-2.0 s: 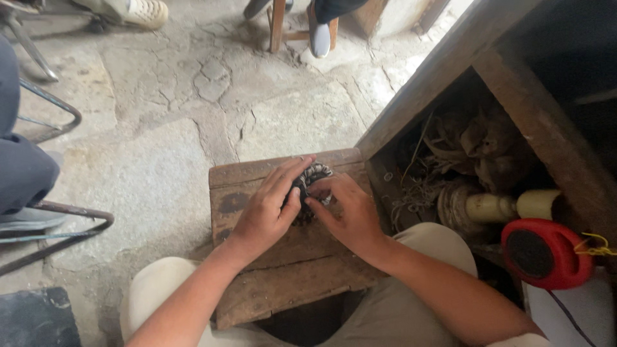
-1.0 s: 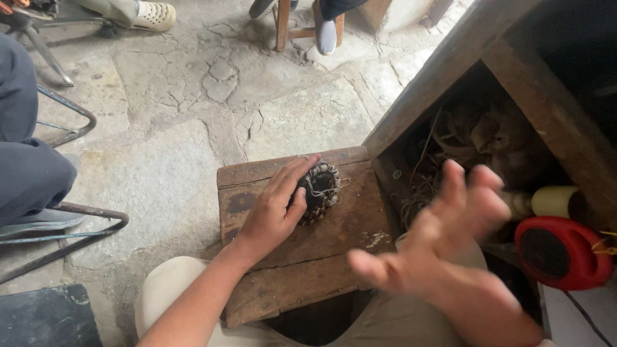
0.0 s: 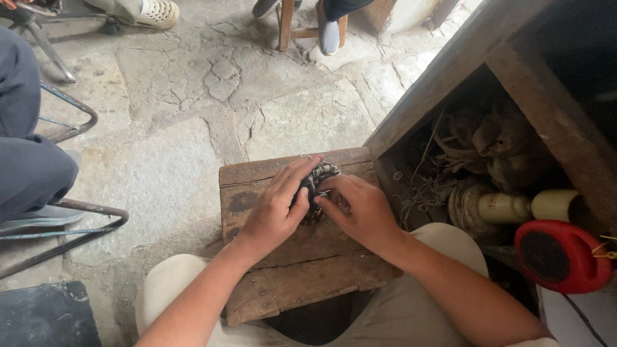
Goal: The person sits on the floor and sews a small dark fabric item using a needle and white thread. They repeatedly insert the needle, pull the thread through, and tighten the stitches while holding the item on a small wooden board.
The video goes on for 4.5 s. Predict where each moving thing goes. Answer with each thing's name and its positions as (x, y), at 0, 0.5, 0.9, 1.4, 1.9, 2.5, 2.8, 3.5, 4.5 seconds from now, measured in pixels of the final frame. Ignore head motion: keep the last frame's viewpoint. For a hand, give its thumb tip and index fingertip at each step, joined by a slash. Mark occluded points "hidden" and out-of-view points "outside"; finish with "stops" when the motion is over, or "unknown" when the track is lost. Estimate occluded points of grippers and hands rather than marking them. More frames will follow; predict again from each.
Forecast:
white thread: (317, 190) (322, 191) (319, 193) (315, 187) (316, 187) (315, 186) (318, 188) (337, 196) (344, 221)
right hand: (319, 204)/(324, 190) (368, 247)/(470, 220) (333, 200)/(331, 181) (324, 198)/(328, 181) (318, 199)/(325, 188) (321, 197)/(325, 190) (328, 196)/(331, 195) (378, 222)/(370, 209) (360, 293)/(358, 283)

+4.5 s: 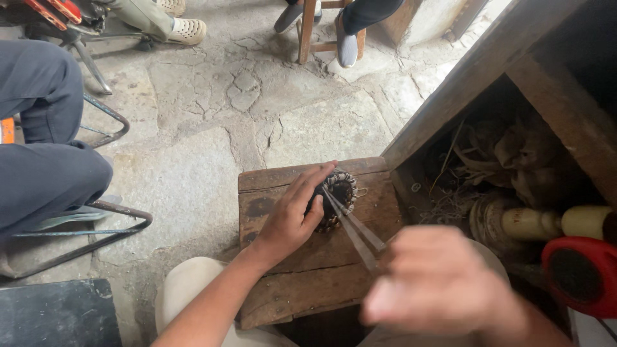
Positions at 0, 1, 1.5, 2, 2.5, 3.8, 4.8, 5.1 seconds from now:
small dark ring-shaped item with white stitching: (335, 199) (326, 209) (326, 202) (326, 195) (325, 198) (314, 205) stops
white thread: (353, 227) (320, 220) (346, 210) (328, 192) (329, 194) (308, 186) stops
left hand: (321, 198)/(332, 165) (312, 205)/(322, 173) (315, 197)/(325, 163) (315, 196)/(324, 162) (316, 198)/(328, 173) (298, 175)/(310, 175) (316, 189)/(313, 176) (316, 191)/(313, 179)
right hand: (368, 302)/(365, 290) (358, 338)/(319, 310) (353, 181)/(346, 162) (328, 210)/(340, 200) (336, 207)/(344, 214) (320, 213)/(325, 202) (335, 244)/(325, 226) (328, 208)/(333, 199)

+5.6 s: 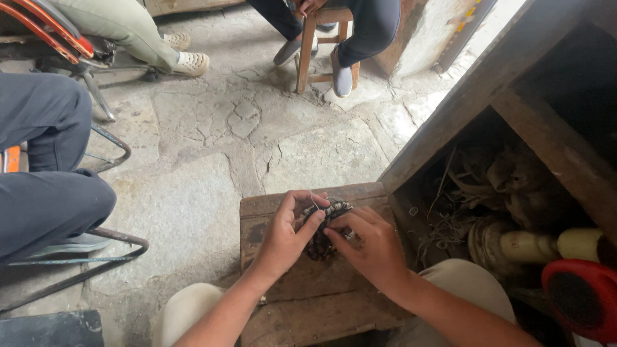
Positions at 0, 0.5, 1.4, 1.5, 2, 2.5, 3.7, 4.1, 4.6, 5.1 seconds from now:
small dark ring-shaped item with white stitching: (325, 229) (332, 231) (314, 221) (314, 221) (309, 225) (315, 226) (316, 223) (316, 224) (321, 222) (323, 224)
white thread: (316, 205) (315, 204) (307, 197) (307, 198) (309, 199) (310, 202) (307, 196) (310, 200) (325, 231) (352, 268)
left hand: (322, 214)/(320, 202) (323, 216)/(320, 203) (309, 205)/(310, 196) (309, 205)/(312, 196) (310, 207)/(309, 192) (312, 209)/(308, 190) (311, 211)/(305, 181) stops
right hand: (329, 233)/(333, 223) (437, 276)/(540, 152) (322, 220)/(324, 211) (320, 220)/(322, 210) (320, 218)/(324, 215) (318, 222)/(321, 213) (336, 213)/(336, 213) (315, 229)/(322, 218) (351, 267)/(344, 261) (401, 336)/(396, 341)

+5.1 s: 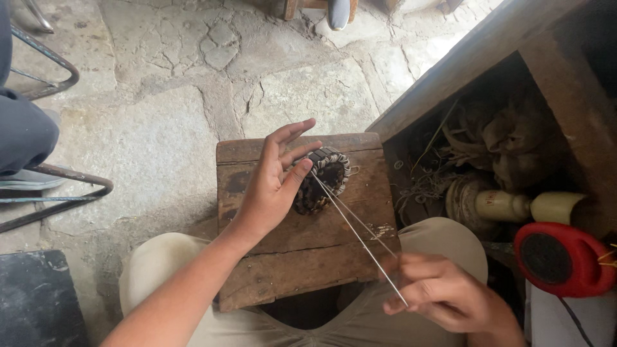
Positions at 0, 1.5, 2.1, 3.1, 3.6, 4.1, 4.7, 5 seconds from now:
small dark ring-shaped item with white stitching: (323, 180) (328, 190) (321, 184) (338, 196) (344, 189) (363, 198) (365, 194) (370, 193)
white thread: (355, 231) (327, 171) (310, 161) (327, 159) (332, 164) (353, 163) (356, 164) (359, 166)
left hand: (312, 164)/(305, 125) (320, 171)/(317, 168) (307, 158)/(307, 153) (320, 165)/(321, 154) (329, 165)/(328, 151) (354, 173)/(354, 157) (362, 175)/(358, 156) (365, 175)/(359, 152)
right hand: (403, 302)/(395, 305) outside (328, 183)/(332, 176) (351, 185)/(357, 172) (351, 190)/(358, 181) (367, 196)/(379, 190) (372, 192)/(378, 183) (365, 198)/(377, 182)

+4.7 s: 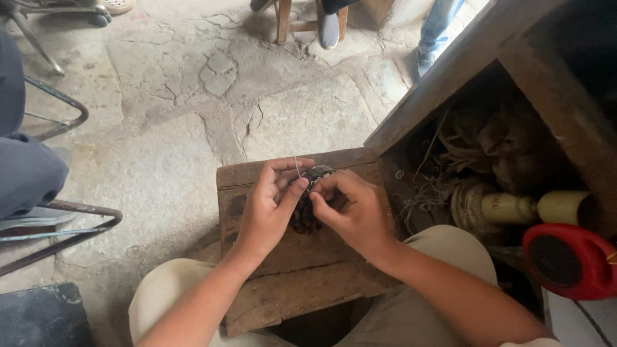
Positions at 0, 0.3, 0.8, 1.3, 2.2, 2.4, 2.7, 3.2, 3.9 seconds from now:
white thread: (299, 173) (300, 175) (302, 177) (303, 183) (302, 184) (314, 208) (306, 216) (301, 206) (309, 212)
left hand: (304, 183)/(301, 165) (305, 182)/(301, 161) (305, 183)/(291, 157) (306, 185)/(292, 154) stops
right hand: (316, 198)/(320, 190) (308, 204)/(316, 188) (318, 200)/(324, 197) (319, 212)/(318, 218) (310, 219)/(317, 213) (340, 235)/(345, 245) (352, 336)/(357, 315) (325, 222)/(311, 212) (329, 269)/(330, 256)

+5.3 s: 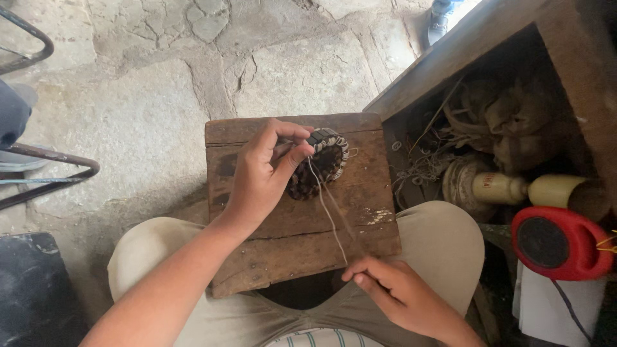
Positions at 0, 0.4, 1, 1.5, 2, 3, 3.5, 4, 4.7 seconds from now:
small dark ring-shaped item with white stitching: (320, 163) (320, 164) (318, 170) (304, 158) (305, 163) (307, 165) stops
white thread: (326, 207) (360, 223) (332, 130) (299, 145) (302, 147) (307, 158) (320, 182) (348, 197) (387, 203)
left hand: (312, 149)/(306, 138) (312, 147)/(306, 138) (308, 146)/(296, 144) (294, 129)/(292, 119) (296, 138)/(293, 121) (301, 144)/(293, 121) (303, 147)/(294, 116) (298, 142)/(290, 121) (299, 143)/(291, 144)
right hand: (359, 282)/(348, 279) (449, 342)/(429, 321) (510, 38)/(511, 61) (309, 159)/(313, 150) (319, 158)/(324, 156) (327, 170)/(332, 166) (347, 218)/(333, 179) (408, 266)/(397, 252) (492, 275)/(462, 262)

